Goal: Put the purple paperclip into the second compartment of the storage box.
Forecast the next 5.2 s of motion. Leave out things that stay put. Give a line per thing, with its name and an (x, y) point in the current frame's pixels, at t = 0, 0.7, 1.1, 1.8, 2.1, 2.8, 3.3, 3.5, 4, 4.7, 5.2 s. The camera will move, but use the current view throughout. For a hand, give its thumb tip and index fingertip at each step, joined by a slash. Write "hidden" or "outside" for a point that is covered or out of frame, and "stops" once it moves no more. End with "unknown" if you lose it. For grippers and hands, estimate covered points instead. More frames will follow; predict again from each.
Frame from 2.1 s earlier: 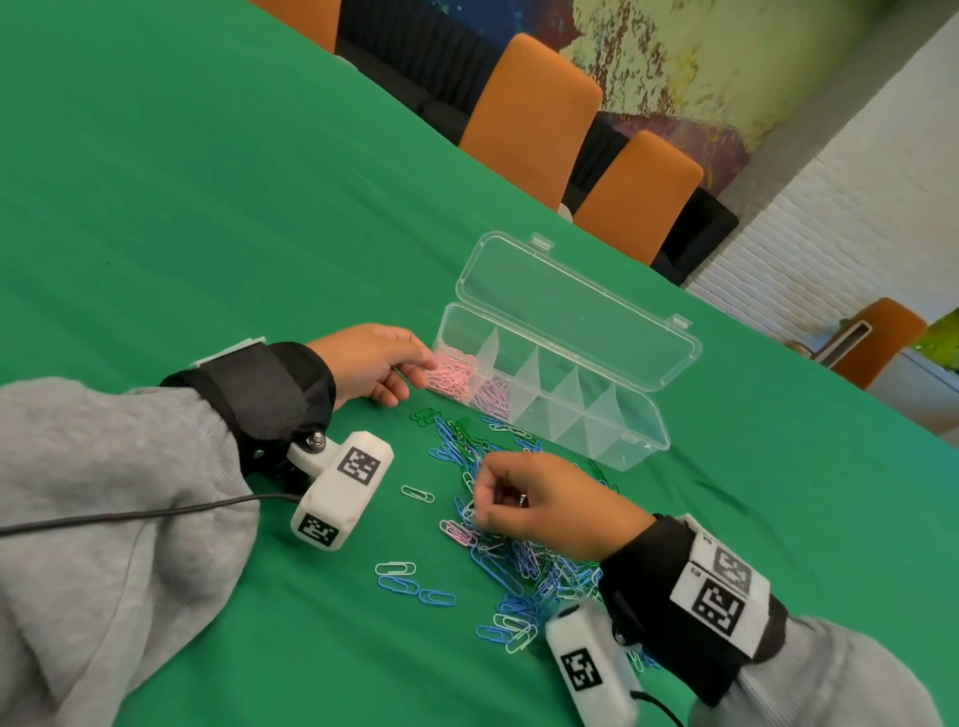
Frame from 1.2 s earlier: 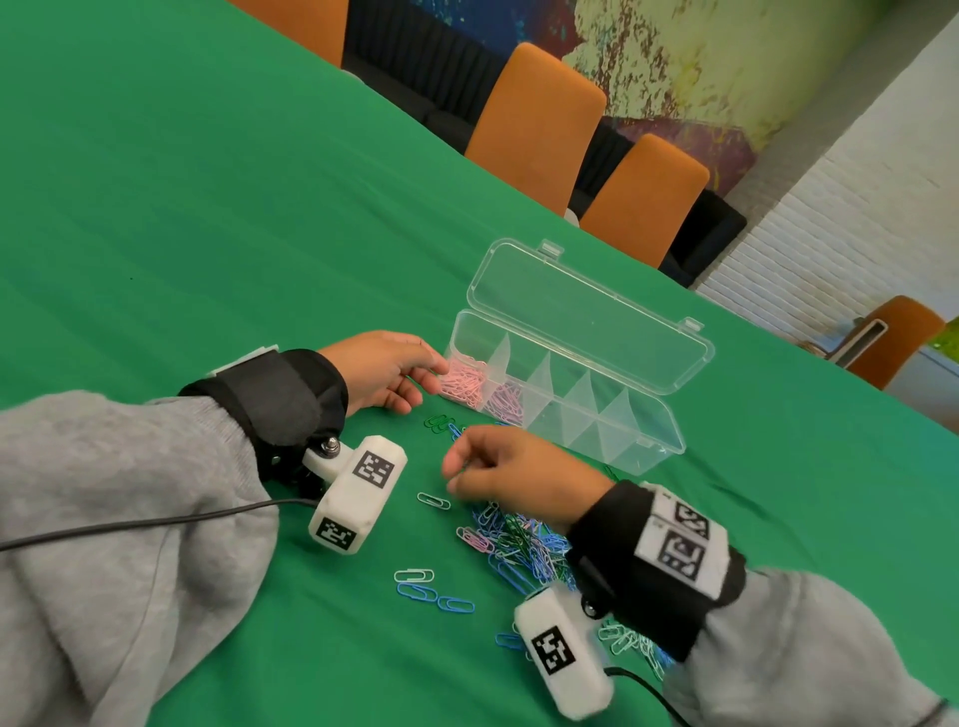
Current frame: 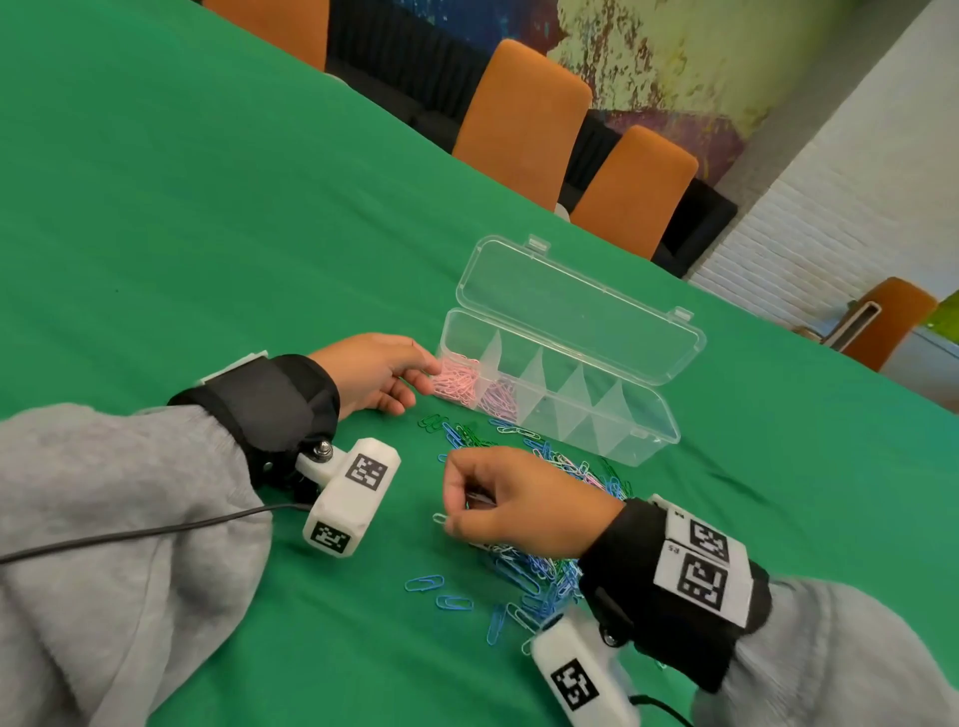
purple paperclip: (473, 539) (473, 539) (473, 539) (473, 539) (473, 539) (473, 539) (467, 540) (478, 536) (511, 473) (555, 387) hidden
bunch of white paperclips: (441, 519) (487, 559) (512, 581) (634, 425) (609, 365) hidden hidden hidden hidden hidden hidden
right hand: (446, 527)/(451, 521) (526, 650)/(508, 593) (512, 582)/(524, 581) (675, 386)/(625, 384) (695, 323)/(637, 336) (545, 507)/(529, 514) (462, 536)/(468, 525) (476, 534)/(480, 534) (548, 447)/(542, 429) (594, 354)/(549, 354) (497, 497)/(488, 490)

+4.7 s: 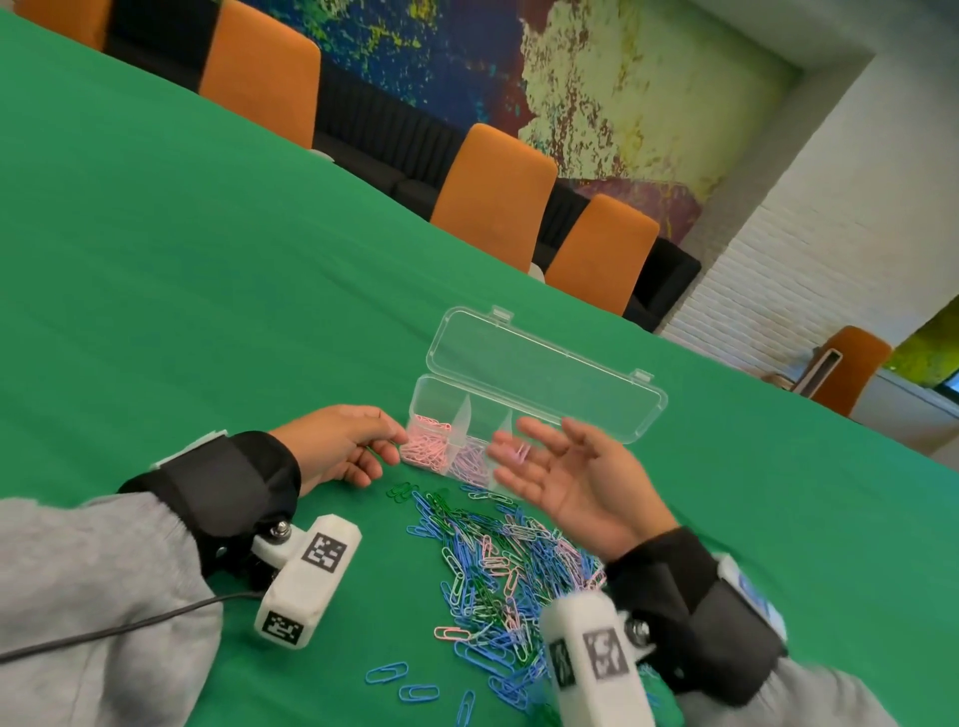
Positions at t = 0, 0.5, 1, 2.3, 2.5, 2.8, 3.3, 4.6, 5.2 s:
bunch of pink paperclips: hidden hidden (528, 496) (536, 520) (551, 531) (537, 535) hidden hidden (546, 523)
right hand: (556, 420)/(514, 420) (462, 571)/(452, 563) (527, 513)/(536, 487) (538, 530)/(535, 510) (550, 511)/(530, 497) (565, 474)/(522, 489) (516, 578)/(512, 568) (513, 533)/(518, 539) (536, 493)/(516, 501)

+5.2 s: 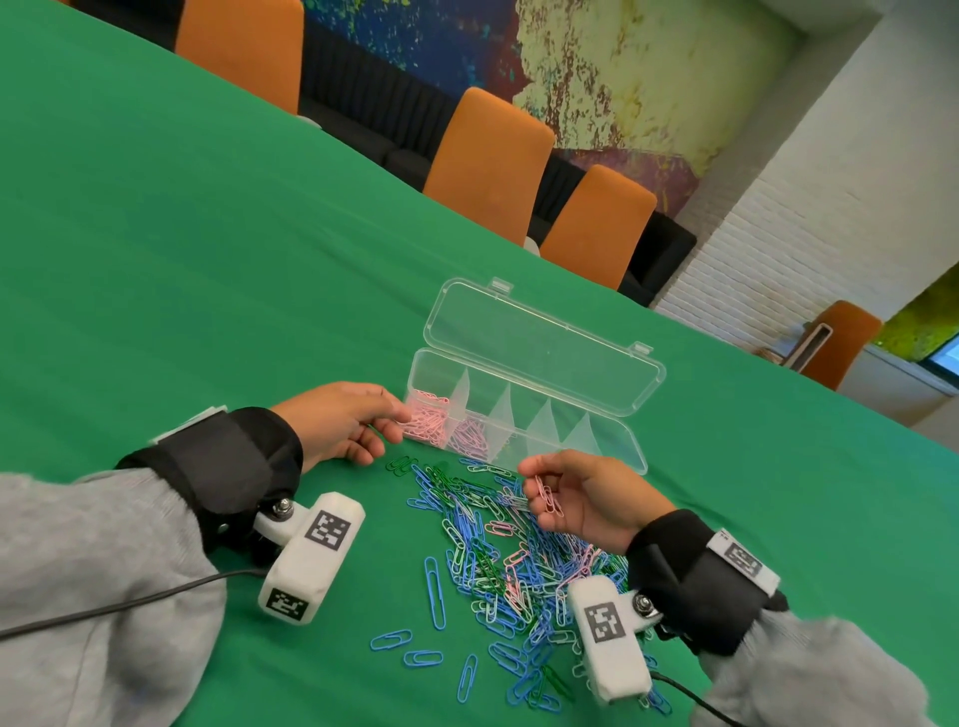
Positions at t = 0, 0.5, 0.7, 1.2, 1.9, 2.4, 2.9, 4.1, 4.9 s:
bunch of pink paperclips: (547, 495) hidden hidden hidden (520, 482) (496, 363) hidden hidden hidden
left hand: (396, 408)/(408, 421) (397, 409)/(407, 422) (398, 410)/(409, 423) (397, 408)/(408, 422) (406, 413)/(406, 419) (394, 405)/(404, 417) (385, 399)/(400, 414) (505, 572)/(523, 564) (521, 521)/(527, 525)
right hand: (537, 465)/(517, 474) (495, 532)/(491, 522) (496, 529)/(491, 523) (500, 511)/(508, 505) (568, 424)/(511, 428) (544, 314)/(501, 325) (677, 391)/(636, 377) (713, 517)/(708, 514) (719, 518)/(716, 516)

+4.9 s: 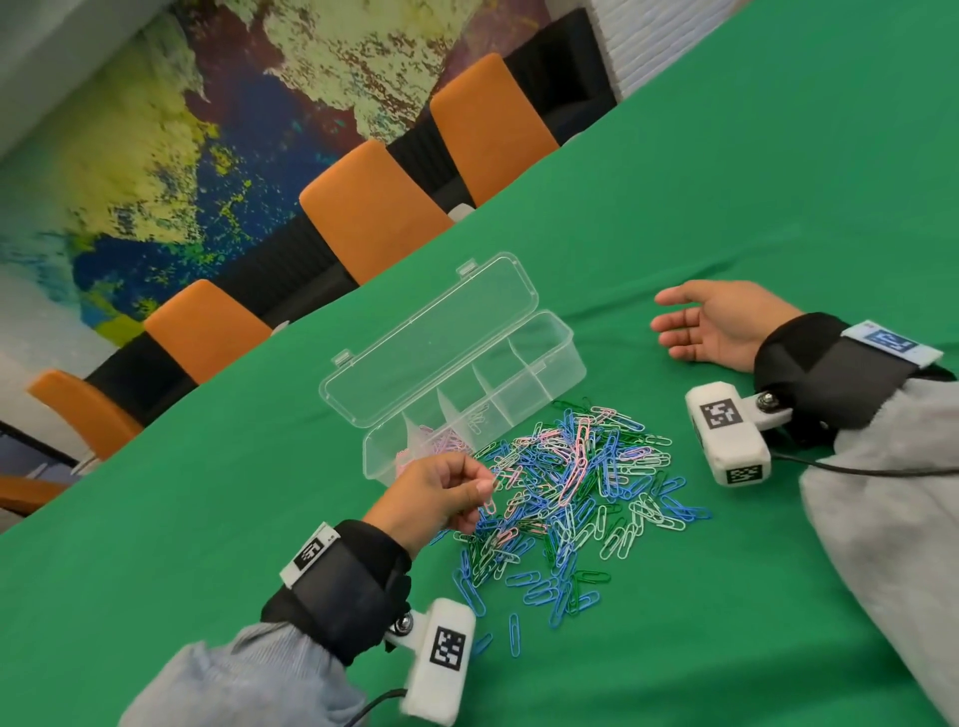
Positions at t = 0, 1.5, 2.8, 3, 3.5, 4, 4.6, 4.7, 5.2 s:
bunch of pink paperclips: hidden (433, 457) hidden hidden hidden hidden (458, 464) (461, 466) (474, 473)
left hand: (490, 488)/(489, 489) (449, 460)/(440, 463) (511, 522)/(497, 512) (502, 541)/(487, 521) (517, 531)/(503, 533) (516, 524)/(499, 528) (484, 472)/(463, 471) (460, 464)/(446, 461) (426, 444)/(491, 439)

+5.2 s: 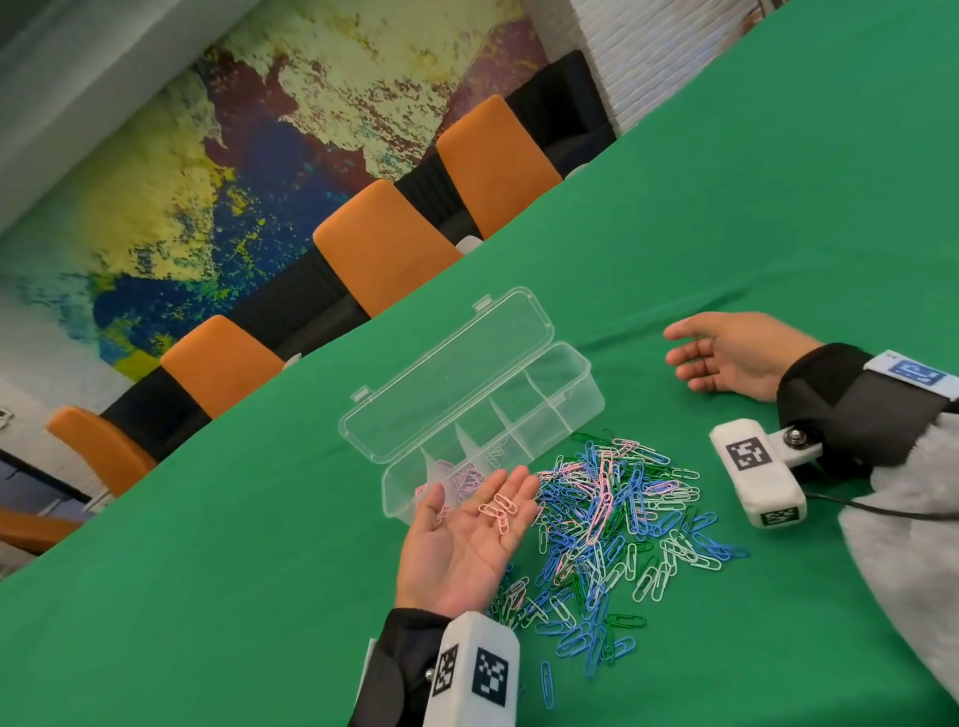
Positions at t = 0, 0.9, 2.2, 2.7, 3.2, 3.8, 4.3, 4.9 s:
bunch of pink paperclips: (498, 511) (346, 455) hidden hidden hidden hidden hidden hidden
left hand: (448, 482)/(514, 475) (326, 450)/(353, 440) (486, 564)/(507, 565) (513, 594)/(509, 600) (512, 544)/(517, 504) (545, 561)/(547, 557) (576, 576)/(563, 565) (540, 556)/(530, 549)

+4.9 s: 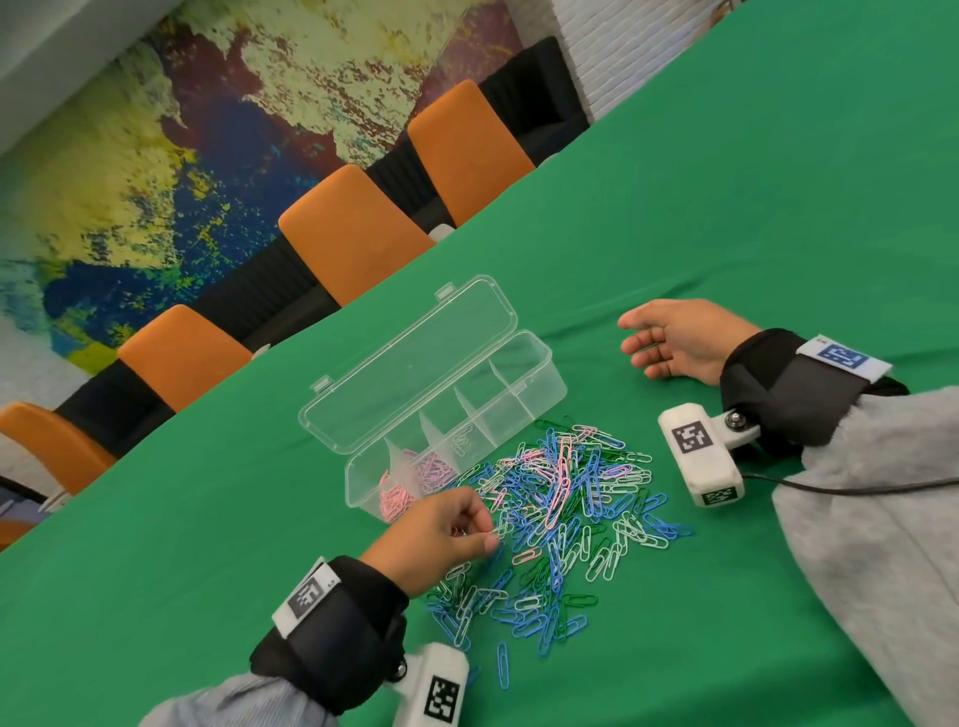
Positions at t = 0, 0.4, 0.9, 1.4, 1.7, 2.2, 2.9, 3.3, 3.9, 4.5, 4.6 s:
bunch of pink paperclips: hidden (443, 495) (450, 492) (457, 487) (410, 493) hidden hidden hidden hidden hidden hidden
left hand: (499, 541)/(489, 534) (444, 473)/(461, 496) (535, 555)/(529, 540) (476, 488)/(458, 490) (415, 490)/(425, 469) (365, 457)/(396, 457) (329, 413)/(350, 415) (464, 567)/(464, 562) (470, 496)/(476, 477) (499, 489)/(494, 489) (506, 494)/(497, 492)

